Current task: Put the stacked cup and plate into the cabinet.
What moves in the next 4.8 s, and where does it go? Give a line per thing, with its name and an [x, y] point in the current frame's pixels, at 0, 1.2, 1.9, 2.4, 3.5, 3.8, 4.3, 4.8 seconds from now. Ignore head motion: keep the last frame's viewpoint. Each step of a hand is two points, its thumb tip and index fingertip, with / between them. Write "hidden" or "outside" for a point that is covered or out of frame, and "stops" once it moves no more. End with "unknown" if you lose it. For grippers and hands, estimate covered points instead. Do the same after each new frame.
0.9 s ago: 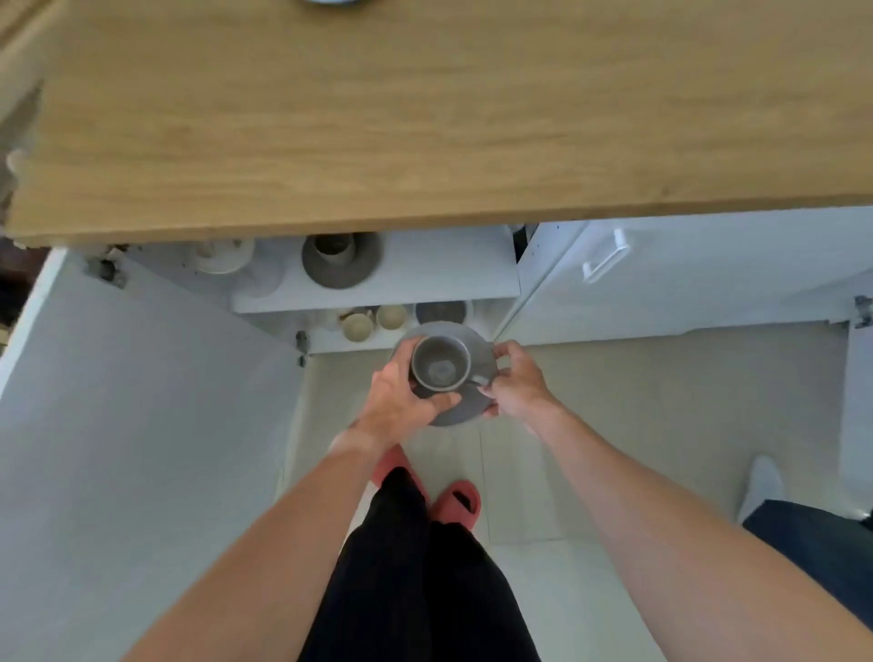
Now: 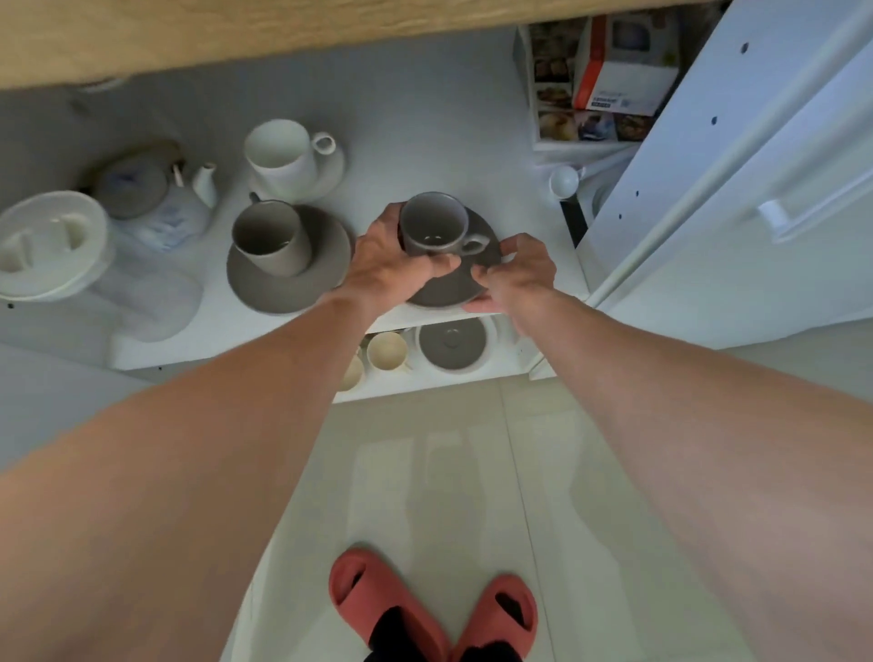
gray cup and saucer: [443, 246] [394, 148] stops
white cup and blue floral saucer: hidden hidden outside outside outside outside hidden [644, 346]
left hand: [457, 261]/[424, 213] [434, 265]/[395, 212] unknown
right hand: [476, 278]/[491, 259] [520, 274]/[523, 248] unknown

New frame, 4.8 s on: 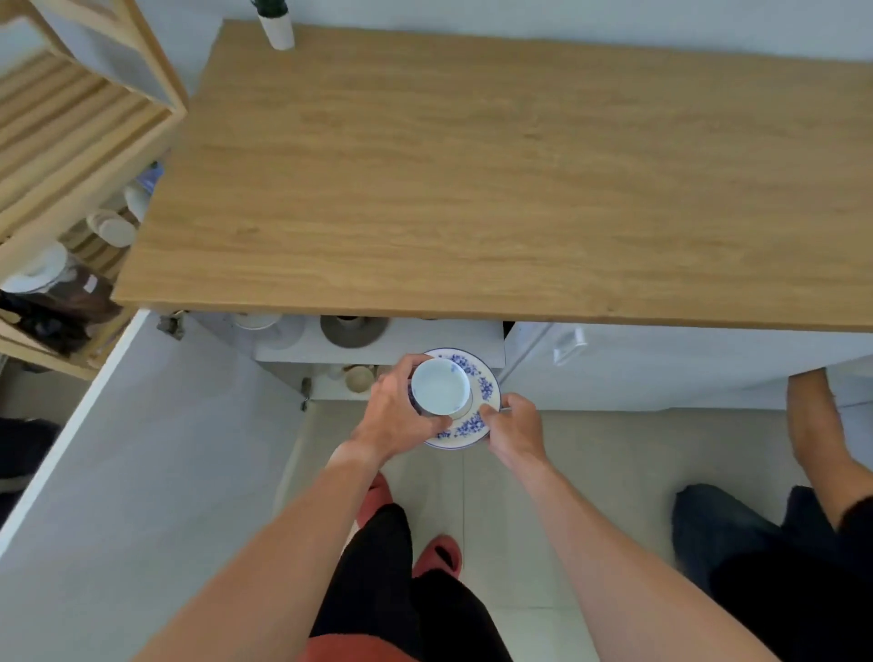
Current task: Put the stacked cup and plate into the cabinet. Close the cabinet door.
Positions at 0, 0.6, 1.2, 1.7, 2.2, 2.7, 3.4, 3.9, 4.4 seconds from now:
white cup and blue floral saucer: [449, 394] [424, 361] [426, 336] [430, 322] [426, 328] stops
white cabinet door: [157, 485] [157, 485] [157, 485] [157, 485] [157, 485] [157, 485] [186, 476] [222, 489] [304, 473]
left hand: [448, 422]/[432, 365] [427, 375]/[413, 343] [429, 350]/[416, 319] [433, 337]/[415, 300] [400, 382]/[386, 340] [208, 566]/[178, 531] outside outside [305, 649]/[298, 651]
right hand: [484, 410]/[483, 413] [451, 371]/[453, 376] [449, 341]/[451, 346] [452, 319]/[461, 331] [455, 396]/[473, 395] [343, 494]/[368, 452] outside/[76, 634] outside/[268, 615] [437, 618]/[463, 568]

